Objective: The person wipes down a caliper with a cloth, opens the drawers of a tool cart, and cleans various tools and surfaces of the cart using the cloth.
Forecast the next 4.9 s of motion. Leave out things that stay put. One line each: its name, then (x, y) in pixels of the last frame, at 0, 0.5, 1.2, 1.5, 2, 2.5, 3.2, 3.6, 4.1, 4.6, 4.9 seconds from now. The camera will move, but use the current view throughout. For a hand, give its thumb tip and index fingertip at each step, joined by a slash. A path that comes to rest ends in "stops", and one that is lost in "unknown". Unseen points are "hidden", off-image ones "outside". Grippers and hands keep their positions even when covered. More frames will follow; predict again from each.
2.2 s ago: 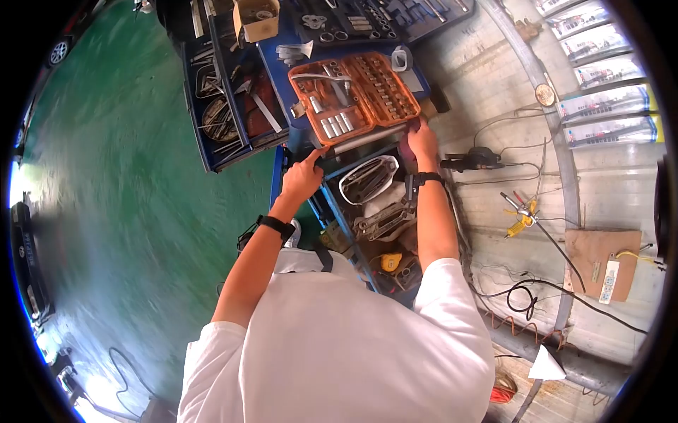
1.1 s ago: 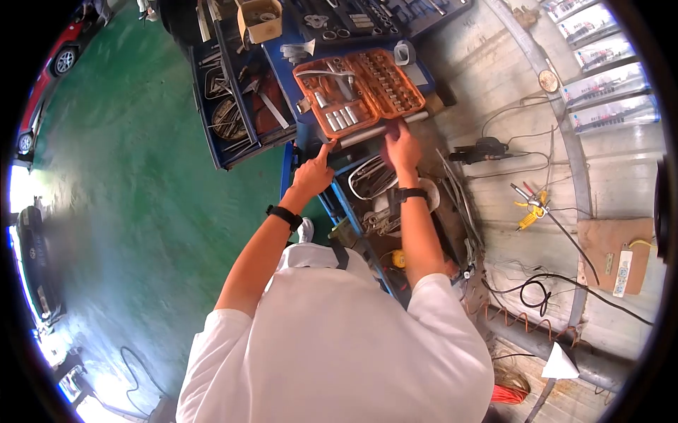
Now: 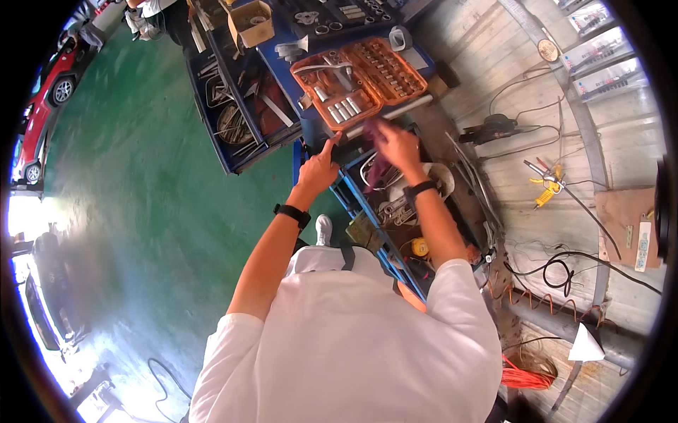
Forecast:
maroon cloth: (376, 151) (333, 186) (291, 195) (261, 171) (220, 152) (214, 172) (206, 127) (210, 140) (207, 150) (188, 117) (201, 120)
left hand: (332, 168)/(335, 135) (332, 175)/(330, 141) (292, 210)/(286, 199) (264, 182)/(254, 177) (220, 143)/(207, 144) (206, 156)/(202, 155) (210, 123)/(200, 121) (214, 140)/(205, 136) (208, 144)/(202, 145) (196, 127)/(189, 117) (211, 140)/(211, 120)
right hand: (378, 136)/(378, 121) (329, 170)/(335, 161) (295, 184)/(299, 177) (293, 194)/(299, 183) (290, 207)/(298, 183) (295, 207)/(297, 184) (266, 204)/(273, 207) (215, 148)/(217, 138) (222, 149)/(229, 145) (236, 141)/(239, 139) (231, 144)/(232, 143)

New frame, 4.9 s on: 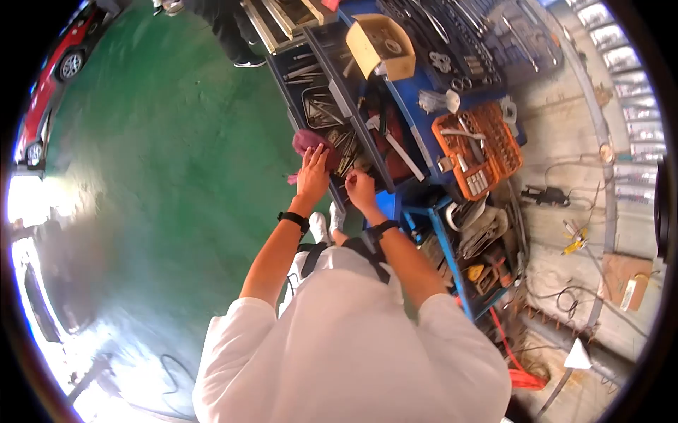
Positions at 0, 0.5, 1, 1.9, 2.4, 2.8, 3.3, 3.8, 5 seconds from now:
maroon cloth: (311, 147) (334, 171) (312, 145) (272, 73) (289, 97) (292, 108) (282, 70) (272, 68) (266, 104)
left hand: (324, 173)/(327, 150) (333, 193)/(336, 169) (312, 156)/(302, 144) (277, 67)/(268, 60) (288, 103)/(287, 87) (291, 113)/(293, 99) (283, 74)/(278, 63) (273, 67)/(271, 54) (272, 94)/(263, 93)
right hand: (347, 181)/(349, 179) (358, 208)/(359, 203) (355, 206)/(355, 202) (351, 203)/(359, 202) (350, 205)/(357, 198) (348, 204)/(358, 200) (358, 202)/(366, 200) (355, 203)/(363, 204) (353, 202)/(360, 207)

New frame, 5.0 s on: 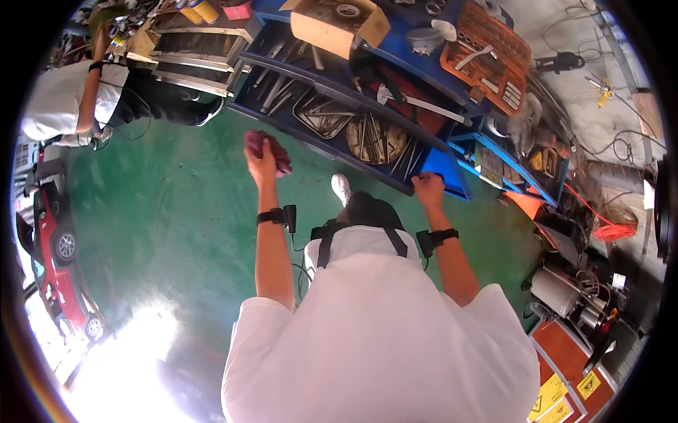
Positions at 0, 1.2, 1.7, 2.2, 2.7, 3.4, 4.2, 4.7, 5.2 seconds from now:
maroon cloth: (269, 151) (398, 182) (394, 179) (418, 192) (425, 191) (410, 198) (405, 192) (281, 131) (256, 120)
left hand: (267, 139)/(257, 142) (414, 197)/(402, 180) (409, 198)/(398, 182) (575, 380)/(604, 370) (593, 342)/(608, 337) (589, 342)/(596, 344) (392, 203)/(390, 170) (291, 141)/(274, 118) (257, 126)/(241, 115)
right hand: (412, 178)/(419, 176) (420, 207)/(426, 181) (411, 203)/(416, 182) (431, 199)/(432, 183) (441, 186)/(432, 179) (416, 192)/(413, 187) (419, 194)/(415, 177) (441, 151)/(444, 139) (438, 149)/(439, 137)

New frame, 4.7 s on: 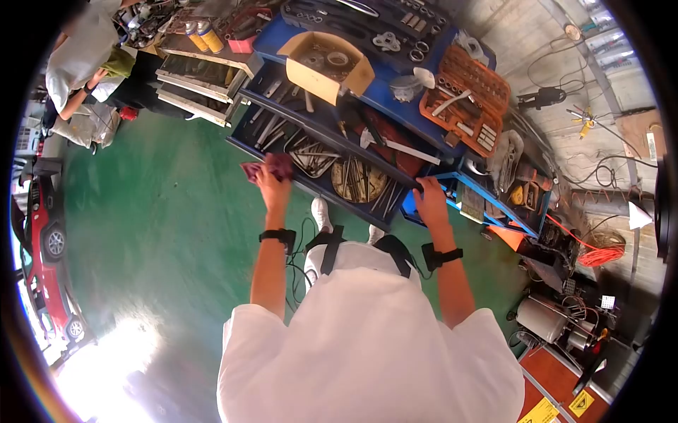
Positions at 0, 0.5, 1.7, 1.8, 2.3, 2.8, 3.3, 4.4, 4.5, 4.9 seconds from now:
maroon cloth: (272, 167) (250, 155) (272, 179) (280, 190) (244, 144) (252, 152) (261, 154) (312, 204) (316, 205) (352, 216)
left hand: (281, 177)/(267, 155) (251, 160)/(237, 148) (277, 186)/(264, 173) (271, 185)/(261, 175) (257, 153)/(244, 133) (243, 159)/(243, 134) (261, 163)/(260, 142) (319, 191)/(325, 198) (318, 197)/(321, 202) (282, 170)/(271, 152)
right hand: (416, 191)/(419, 180) (413, 189)/(415, 178) (412, 189)/(415, 179) (413, 190)/(415, 179) (417, 183)/(416, 179) (414, 194)/(419, 181) (412, 192)/(421, 181) (308, 205)/(309, 180) (314, 204)/(314, 185) (353, 221)/(350, 208)

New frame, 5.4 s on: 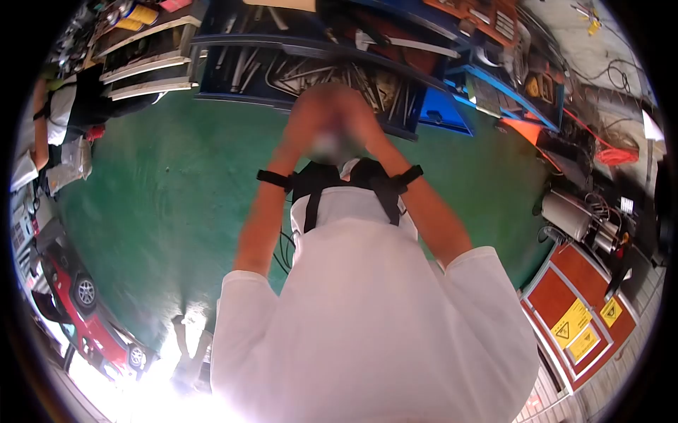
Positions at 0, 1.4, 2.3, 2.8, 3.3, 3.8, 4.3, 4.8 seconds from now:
maroon cloth: (332, 123) (349, 115) (347, 112) (380, 125) (355, 126) (360, 124) (366, 117) (366, 127)
left hand: (334, 127)/(349, 94) (352, 104)/(347, 90) (346, 106)/(339, 88) (380, 130)/(380, 114) (340, 125)/(342, 104) (353, 123)/(350, 102) (363, 124)/(358, 103) (357, 128)/(354, 106)
right hand: (347, 99)/(346, 100) (378, 232)/(377, 219) (382, 220)/(384, 210) (371, 208)/(373, 204) (338, 183)/(340, 163) (347, 189)/(342, 179) (358, 197)/(355, 184) (357, 198)/(359, 183)

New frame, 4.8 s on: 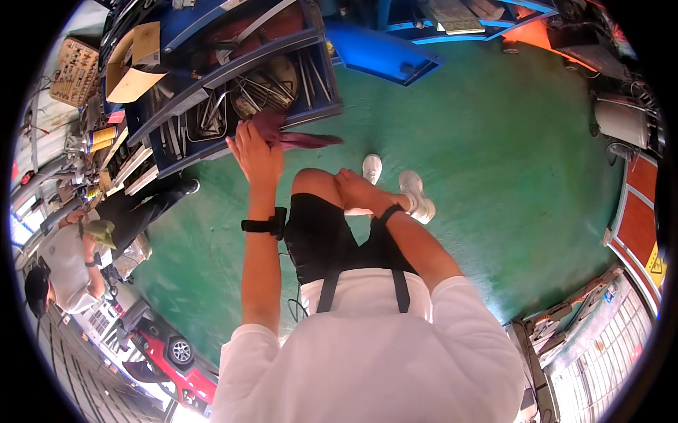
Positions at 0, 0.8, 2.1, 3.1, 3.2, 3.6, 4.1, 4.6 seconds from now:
maroon cloth: (280, 131) (325, 112) (328, 110) (415, 81) (415, 65) (374, 36) (348, 45) (384, 57)
left hand: (271, 138)/(251, 120) (323, 125)/(310, 100) (326, 123)/(312, 99) (411, 94)/(394, 68) (420, 73)/(400, 51) (356, 77)/(336, 69) (343, 100)/(324, 94) (411, 89)/(398, 82)
right hand: (342, 203)/(339, 186) (353, 194)/(355, 180) (354, 170)/(355, 158) (408, 100)/(398, 55) (416, 89)/(401, 55) (387, 37)/(368, 18) (355, 45)/(337, 29) (391, 55)/(368, 45)

